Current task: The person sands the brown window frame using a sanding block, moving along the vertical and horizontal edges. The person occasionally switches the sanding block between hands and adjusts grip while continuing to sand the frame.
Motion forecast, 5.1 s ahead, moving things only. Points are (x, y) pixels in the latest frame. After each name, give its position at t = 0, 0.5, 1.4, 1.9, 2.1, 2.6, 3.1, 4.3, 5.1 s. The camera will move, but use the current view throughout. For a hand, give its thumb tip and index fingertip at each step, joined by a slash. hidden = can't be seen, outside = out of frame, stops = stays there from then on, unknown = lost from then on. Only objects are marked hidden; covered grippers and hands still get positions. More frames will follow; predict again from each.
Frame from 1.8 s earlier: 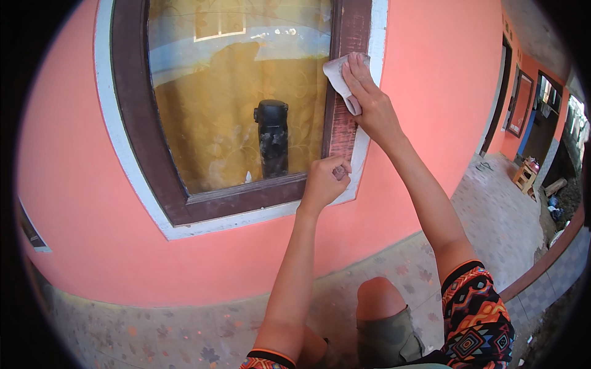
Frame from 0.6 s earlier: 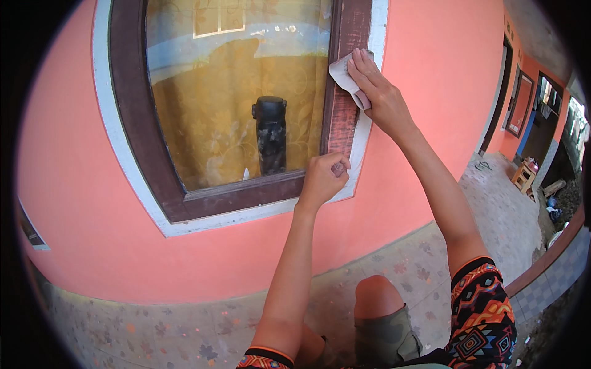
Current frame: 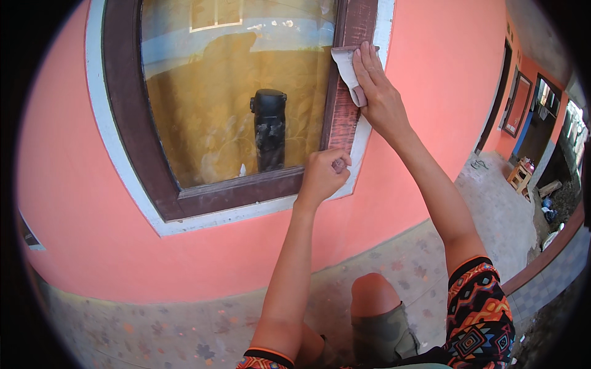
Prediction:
folded brown sandpaper sheet with pale backing: (352, 70) (346, 60) (387, 140) (398, 157) (408, 153) (394, 144) (373, 117) (372, 114) (372, 112)
rolled brown sandpaper piece: (339, 165) (338, 165) (343, 163) (337, 159) (335, 158) (330, 155) stops
left hand: (344, 170)/(346, 164) (345, 169)/(346, 165) (375, 150)/(360, 122) (364, 129)/(347, 84) (360, 152)/(345, 106) (345, 155)/(334, 157) (339, 157)/(334, 157) stops
right hand: (357, 81)/(355, 47) (335, 75)/(354, 38) (393, 115)/(381, 126) (414, 143)/(400, 144) (426, 144)/(410, 144) (385, 151)/(387, 131) (355, 124)/(355, 98) (358, 130)/(358, 102) (357, 131)/(358, 101)

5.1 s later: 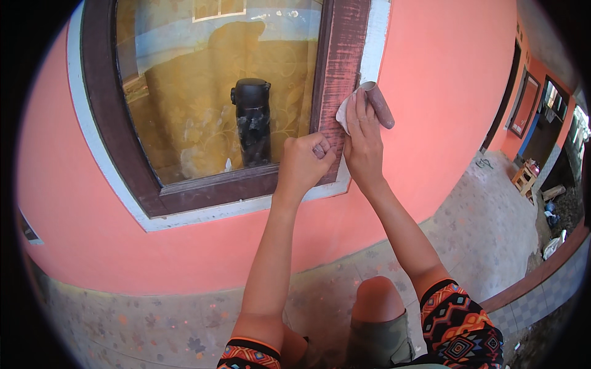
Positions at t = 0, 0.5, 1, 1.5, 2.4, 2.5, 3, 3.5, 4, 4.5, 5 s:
folded brown sandpaper sheet with pale backing: (368, 103) (370, 95) (373, 87) (367, 100) (369, 101) (370, 97) (360, 106) (362, 104) (364, 102) (366, 97) (362, 111)
right hand: (352, 124)/(352, 91) (354, 121)/(356, 88) (354, 114)/(358, 81) (352, 124)/(349, 92) (354, 125)/(349, 95) (355, 123)/(351, 93) (343, 127)/(339, 98) (349, 122)/(345, 94) (347, 123)/(344, 93) (351, 120)/(347, 88) (350, 131)/(345, 101)

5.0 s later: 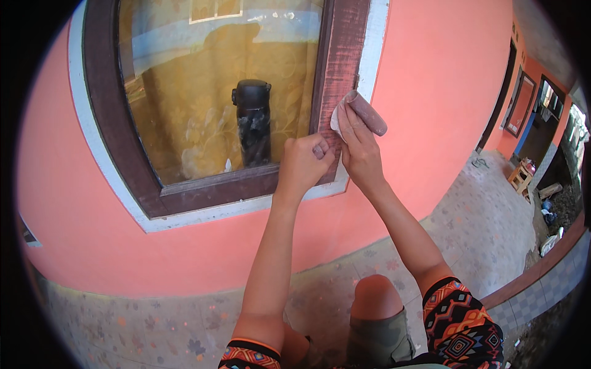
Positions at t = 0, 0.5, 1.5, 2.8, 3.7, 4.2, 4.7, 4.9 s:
folded brown sandpaper sheet with pale backing: (360, 112) (359, 116) (361, 100) (367, 111) (360, 100) (364, 99) (371, 98) (372, 100)

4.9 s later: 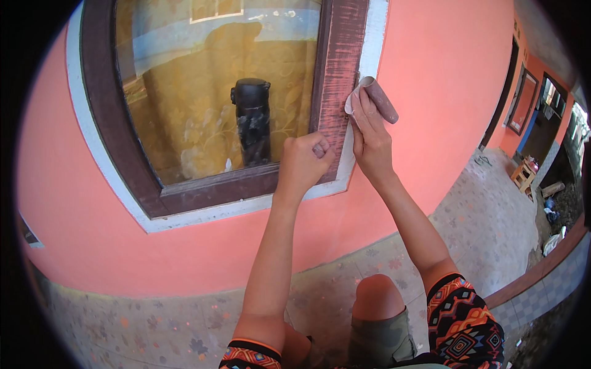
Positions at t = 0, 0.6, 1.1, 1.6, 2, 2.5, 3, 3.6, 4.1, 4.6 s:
folded brown sandpaper sheet with pale backing: (373, 98) (369, 97) (362, 111) (373, 99) (369, 114) (367, 132) (332, 217) (320, 219) (331, 214) (331, 212)
rolled brown sandpaper piece: (319, 149) (318, 149) (318, 150) (318, 149) (318, 149) (318, 150) (299, 127) (292, 153) (287, 173) (313, 241)
left hand: (329, 151)/(325, 151) (329, 151)/(325, 151) (329, 149)/(325, 150) (331, 148)/(326, 151) (329, 151)/(325, 151) (329, 151)/(324, 151) (331, 113)/(304, 129) (342, 105)/(298, 109) (311, 159)/(290, 186) (328, 204)/(323, 201)
right hand: (355, 123)/(352, 95) (354, 119)/(348, 94) (346, 134)/(338, 110) (354, 122)/(351, 95) (355, 137)/(350, 115) (355, 150)/(353, 132) (329, 212)/(327, 212) (317, 218)/(320, 219) (333, 199)/(325, 203) (340, 197)/(326, 197)

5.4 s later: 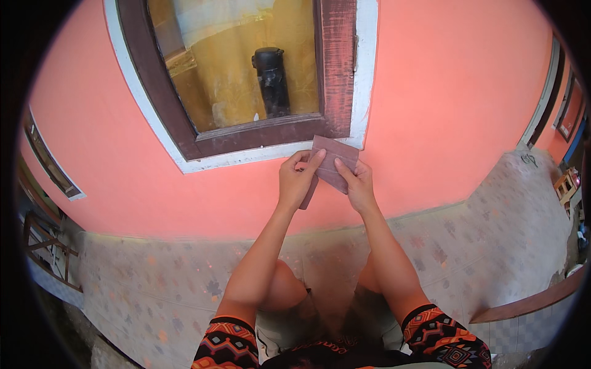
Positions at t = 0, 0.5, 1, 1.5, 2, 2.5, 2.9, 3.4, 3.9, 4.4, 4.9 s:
folded brown sandpaper sheet with pale backing: (333, 163) (339, 168) (330, 155) (273, 117) outside outside outside outside outside outside outside
rolled brown sandpaper piece: (307, 192) (318, 192) (319, 192) (321, 188) (339, 175) (347, 146) (342, 151) (337, 158) (360, 141) (382, 68) (364, 78)
left hand: (320, 153)/(320, 161) (336, 154)/(337, 152) (317, 142)/(317, 139) (283, 118)/(276, 127) (334, 8)/outside (335, 13)/outside (345, 3)/outside outside (345, 7)/outside outside outside
right hand: (336, 161)/(331, 155) (343, 162)/(340, 156) (324, 172)/(312, 174) (321, 192)/(322, 193) (337, 182)/(341, 185) (344, 150)/(344, 145) (337, 155)/(339, 142) (332, 164)/(332, 150) (346, 142)/(349, 137) (371, 62)/(380, 59) (356, 80)/(363, 74)

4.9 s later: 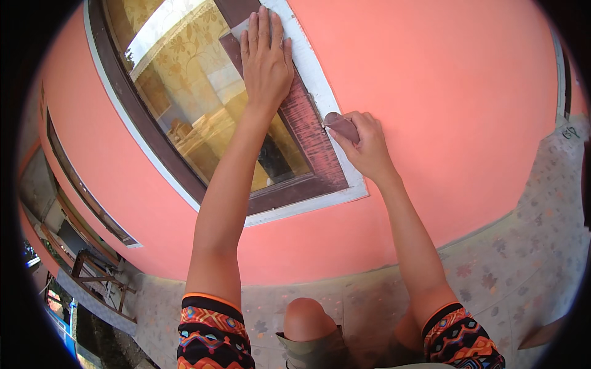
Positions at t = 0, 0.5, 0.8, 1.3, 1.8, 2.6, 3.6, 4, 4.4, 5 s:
folded brown sandpaper sheet with pale backing: (242, 41) (254, 70) (257, 65) (237, 46) (236, 41) (255, 91) (252, 108) (291, 127) (311, 141) (306, 136)
rolled brown sandpaper piece: (342, 126) (348, 123) (358, 115) (344, 115) (343, 118) (348, 122) (346, 128) (365, 104) (371, 98) (374, 100)
left hand: (287, 40)/(276, 15) (295, 70)/(284, 44) (296, 66)/(284, 42) (282, 44)/(270, 19) (281, 36)/(268, 13) (300, 92)/(284, 65) (233, 104)/(249, 93) (281, 118)/(286, 112) (303, 132)/(309, 127) (299, 131)/(304, 124)
right hand: (334, 132)/(340, 123) (337, 129)/(346, 120) (340, 120)/(358, 117) (334, 129)/(355, 119) (337, 126)/(351, 118) (343, 125)/(357, 122) (348, 131)/(354, 127) (324, 122)/(341, 113) (325, 113)/(339, 115) (325, 131)/(341, 113)

